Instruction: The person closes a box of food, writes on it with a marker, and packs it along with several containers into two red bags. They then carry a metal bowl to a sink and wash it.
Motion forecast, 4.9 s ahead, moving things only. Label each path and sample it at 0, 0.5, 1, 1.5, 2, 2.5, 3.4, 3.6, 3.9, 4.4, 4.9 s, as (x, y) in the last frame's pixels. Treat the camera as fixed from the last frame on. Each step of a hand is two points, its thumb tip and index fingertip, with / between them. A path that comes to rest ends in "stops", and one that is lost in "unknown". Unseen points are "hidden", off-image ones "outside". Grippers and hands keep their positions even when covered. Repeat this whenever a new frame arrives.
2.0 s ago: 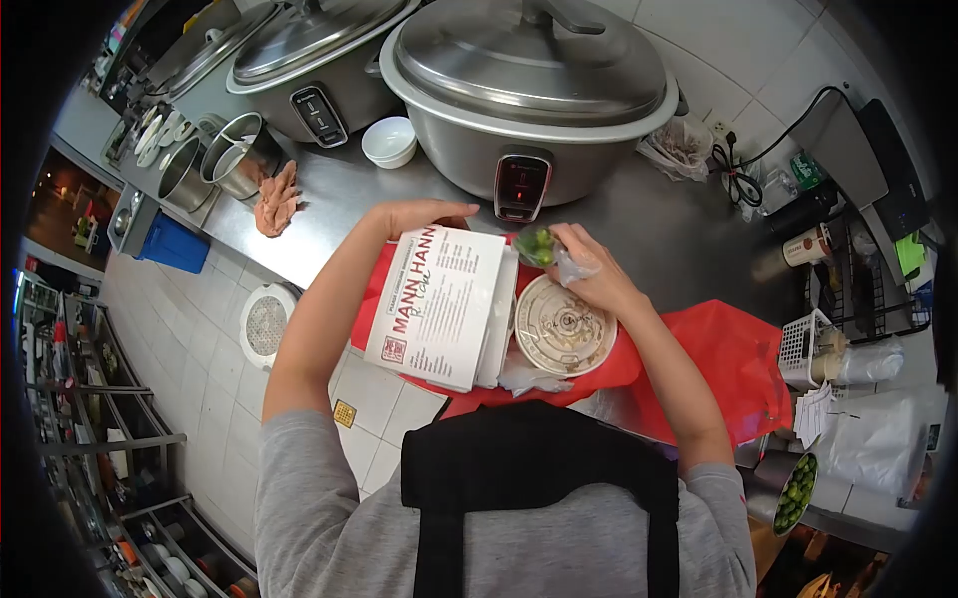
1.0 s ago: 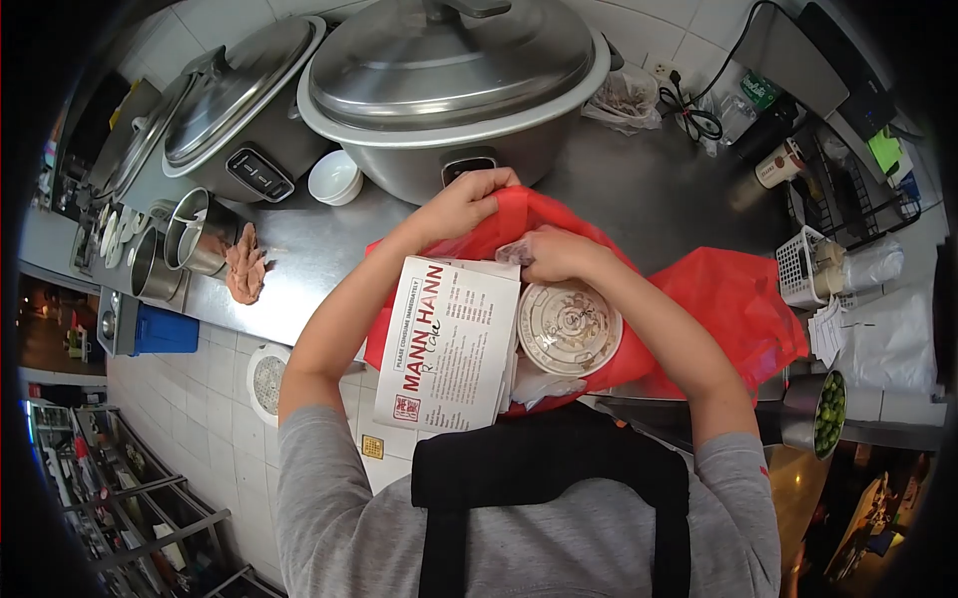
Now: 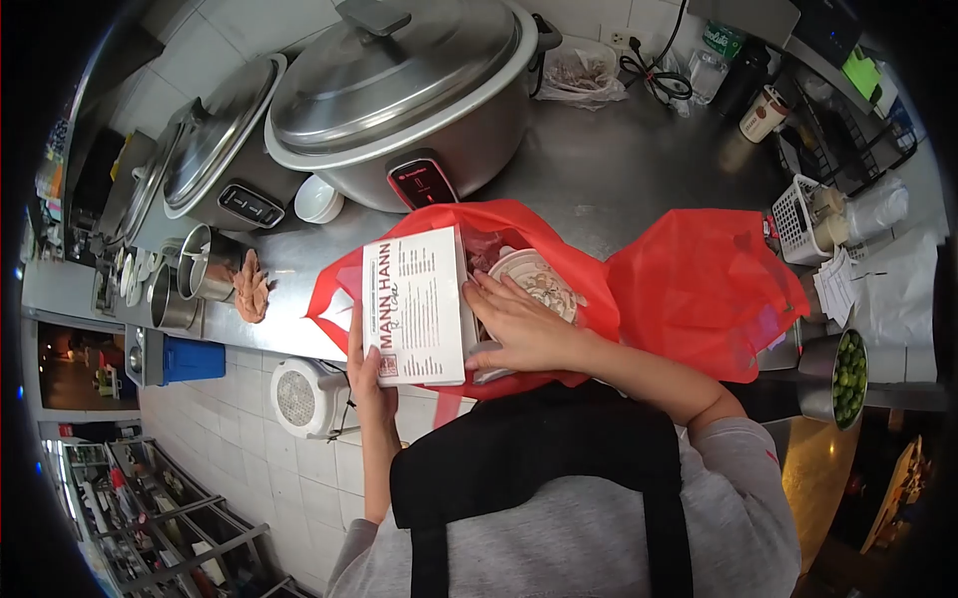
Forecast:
red carrier bag: (472, 292) (472, 292) (472, 292) (472, 292) (472, 292) (458, 316) (459, 312) (468, 321) (454, 278) (450, 225) (468, 216)
red carrier bag: (704, 292) (704, 292) (716, 301) (685, 280) stops
white Mann Hann food box: (416, 306) (415, 300) (415, 300) (415, 300) (415, 300) (415, 300) (415, 300) (391, 306) hidden hidden hidden
clear plastic bag of sauce cups: hidden hidden (698, 256) (777, 278) (502, 357) (479, 381) (482, 389) hidden hidden hidden hidden
left hand: (376, 348)/(361, 306) (518, 371)/(505, 288) (667, 300)/(646, 299) (687, 350)/(691, 303) (500, 414)/(496, 402) (500, 418)/(502, 390) (316, 299)/(329, 296) (217, 260)/(242, 271) (103, 176)/(132, 174) (83, 146)/(128, 123) (103, 322)/(117, 256)
right hand: (472, 366)/(468, 283) (792, 294)/(794, 297) (697, 281)/(692, 267) (784, 295)/(785, 249) (535, 365)/(515, 316) (553, 351)/(516, 301) (568, 378)/(533, 315) (690, 208)/(653, 84) unknown

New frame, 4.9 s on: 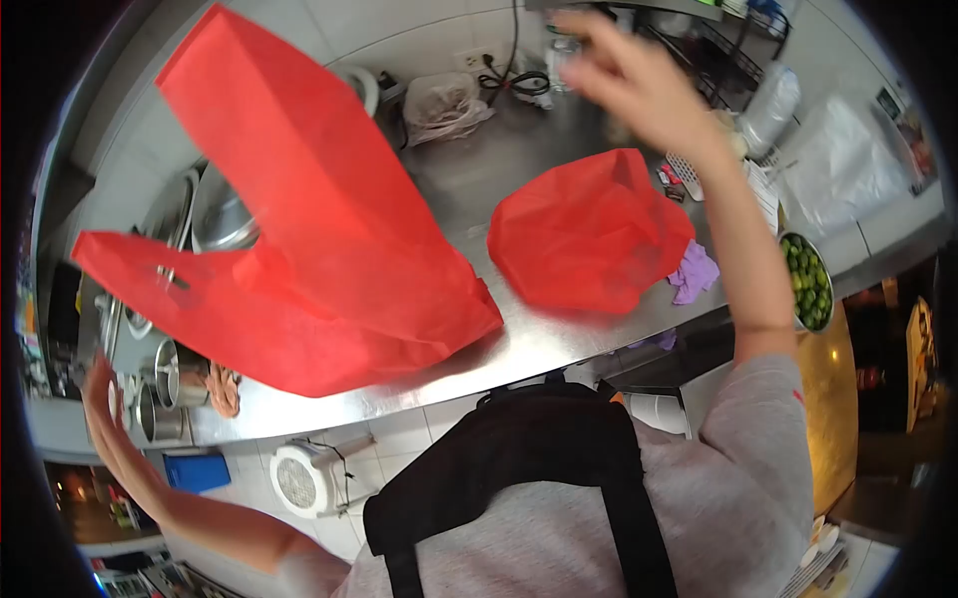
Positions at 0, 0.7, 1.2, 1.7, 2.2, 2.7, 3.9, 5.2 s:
red carrier bag: (588, 235) (620, 377) (615, 463) outside outside outside hidden outside
left hand: (102, 405)/(103, 362) (566, 311)/(601, 323) (653, 444)/(656, 461) outside outside outside unknown
right hand: (572, 89)/(578, 36) (602, 465)/(605, 443) (624, 594)/(633, 584) outside outside outside unknown

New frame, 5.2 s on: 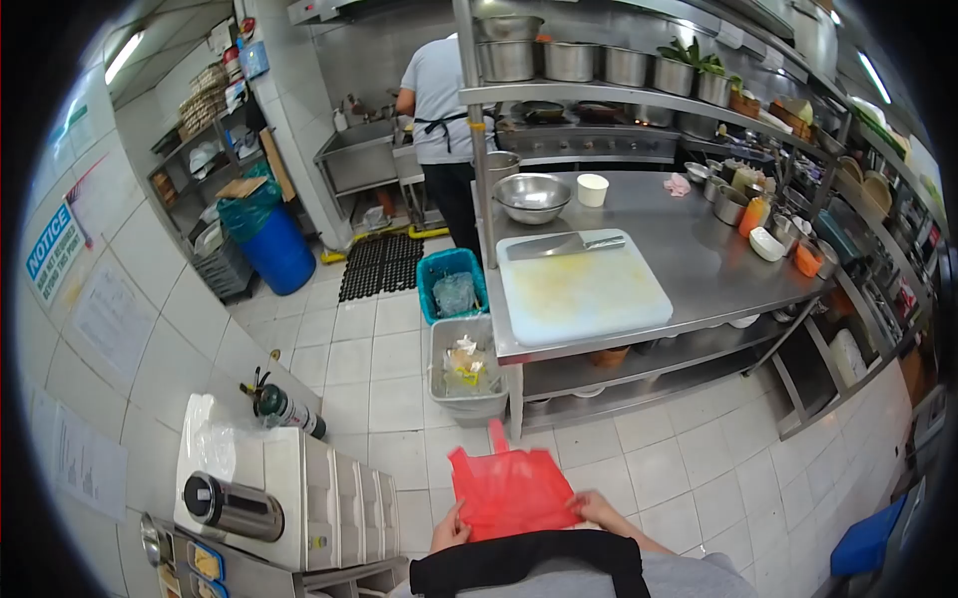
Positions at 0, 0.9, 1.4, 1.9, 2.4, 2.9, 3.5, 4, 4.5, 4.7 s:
red carrier bag: (512, 490) (428, 425) (333, 430) (310, 436) (305, 387) (284, 415) (292, 393) (282, 407) (293, 454) (296, 462)
left hand: (468, 519)/(462, 493) (345, 415)/(347, 400) (302, 435)/(294, 411) (283, 394)/(288, 390) (262, 347)/(264, 343) (235, 394)/(238, 392) (248, 386)/(252, 386) (236, 399)/(240, 398) (209, 444)/(214, 446) (208, 449)/(216, 453)
right hand: (574, 500)/(567, 495) (477, 346)/(478, 349) (342, 404)/(345, 400) (343, 419)/(347, 400) (390, 360)/(394, 354) (485, 108)/(491, 79) (567, 37)/outside (477, 96)/(467, 64) (386, 407)/(383, 408) (400, 399)/(401, 399)

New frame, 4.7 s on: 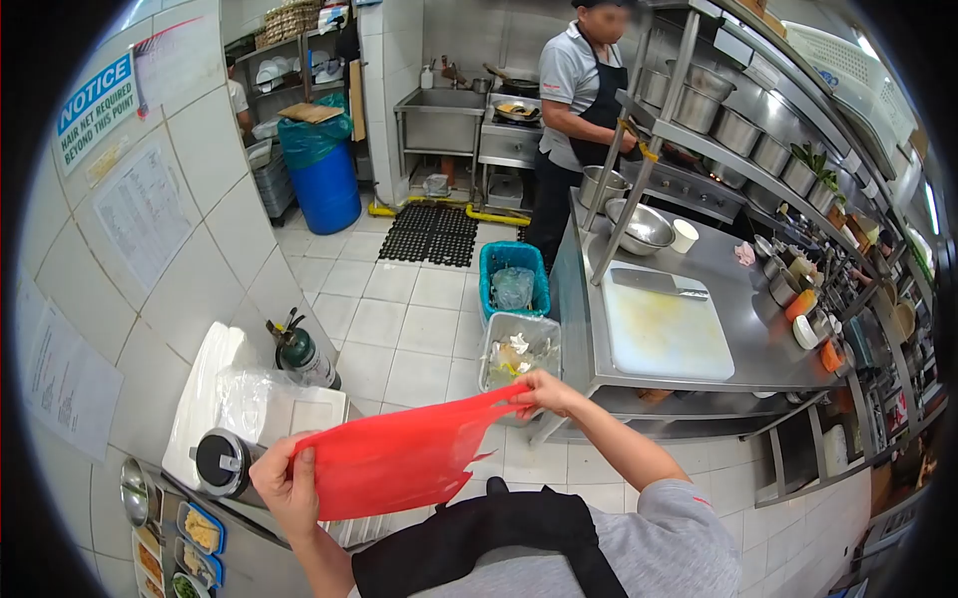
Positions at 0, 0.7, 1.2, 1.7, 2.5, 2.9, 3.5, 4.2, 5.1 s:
red carrier bag: (397, 456) (351, 451) (320, 430) (370, 428) (338, 588) (414, 490) (366, 483) hidden hidden
white plastic drawer: (330, 514) (330, 514) (330, 514) (330, 514) (349, 484) (396, 495) (410, 494) (334, 498) hidden
left hand: (303, 441)/(310, 445) (303, 474)/(297, 469) (246, 444)/(249, 445) (345, 416)/(332, 404) outside/(343, 595) (394, 482)/(404, 479) (360, 504)/(354, 503) unknown
right hand: (510, 399)/(508, 397) (331, 384)/(331, 372) (320, 350)/(326, 343) (333, 387)/(318, 361) (365, 484)/(359, 481) (437, 490)/(433, 497) (437, 492)/(429, 494) (350, 482)/(349, 488) outside

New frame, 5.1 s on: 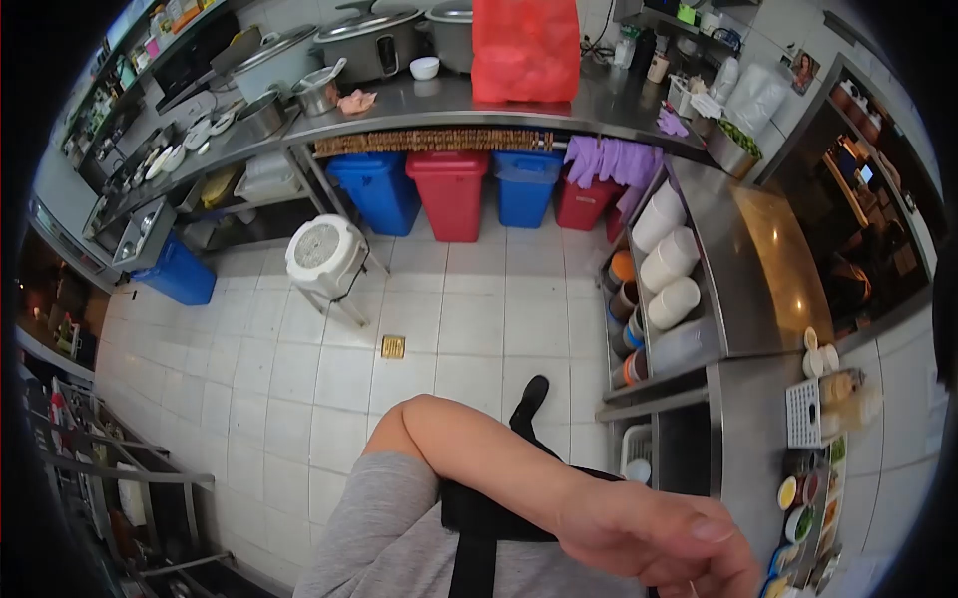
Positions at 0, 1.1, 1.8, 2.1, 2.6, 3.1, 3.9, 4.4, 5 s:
red carrier bag: (525, 48) (525, 48) (564, 44) (606, 44) stops
deep metal bowl: (262, 117) (262, 117) (262, 117) (262, 117) (262, 117) (262, 117) (262, 117) (255, 118) (185, 191)
left hand: (713, 528)/outside (448, 83)/(451, 87) (521, 73)/(526, 78) (556, 68)/(564, 74) (545, 78)/(543, 86) (475, 122)/(465, 129) (317, 257)/(304, 268) (246, 313)/(242, 324) (155, 306)/(153, 304)
right hand: (603, 480)/(604, 481) (601, 111)/(599, 102) (593, 92)/(598, 86) (625, 88)/(628, 88) (646, 95)/(652, 96) (528, 72)/(522, 68) (314, 117)/(309, 115) (255, 123)/(259, 116) (197, 191)/(192, 188)

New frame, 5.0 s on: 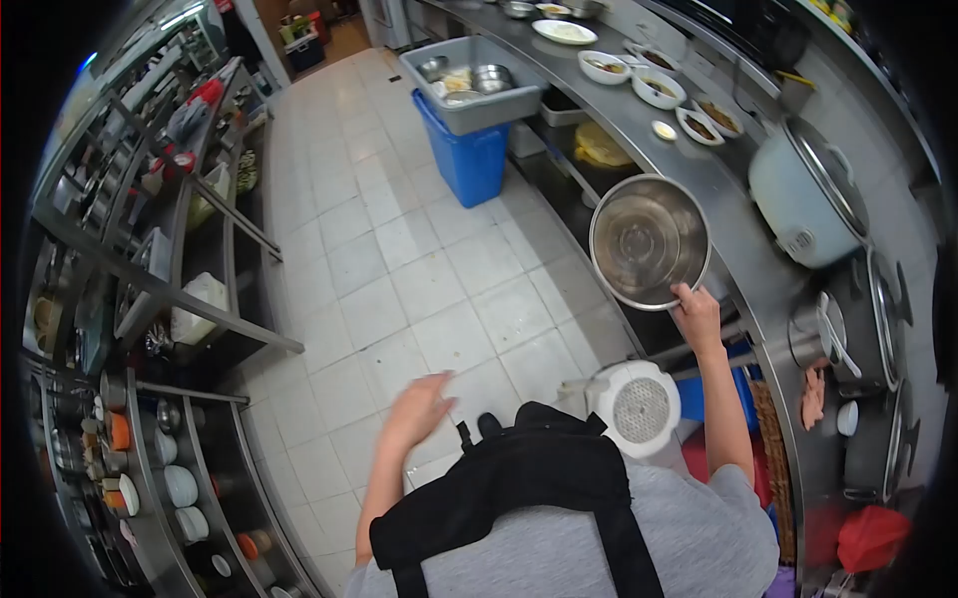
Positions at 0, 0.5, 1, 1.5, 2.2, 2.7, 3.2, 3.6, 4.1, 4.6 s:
deep metal bowl: (650, 242) (476, 248) (329, 147) (332, 101) (344, 40) (378, 3) outside outside outside outside
left hand: (456, 403)/(450, 375) (373, 271)/(374, 264) (285, 347)/(282, 351) (282, 131)/(283, 131) (326, 53)/(327, 47) (357, 2)/(360, 6) outside outside outside outside/(461, 2)
right hand: (674, 303)/(676, 292) (481, 254)/(494, 247) (341, 152)/(348, 146) (335, 102)/(342, 98) (350, 41)/(354, 38) (379, 6)/(381, 3) outside outside outside outside

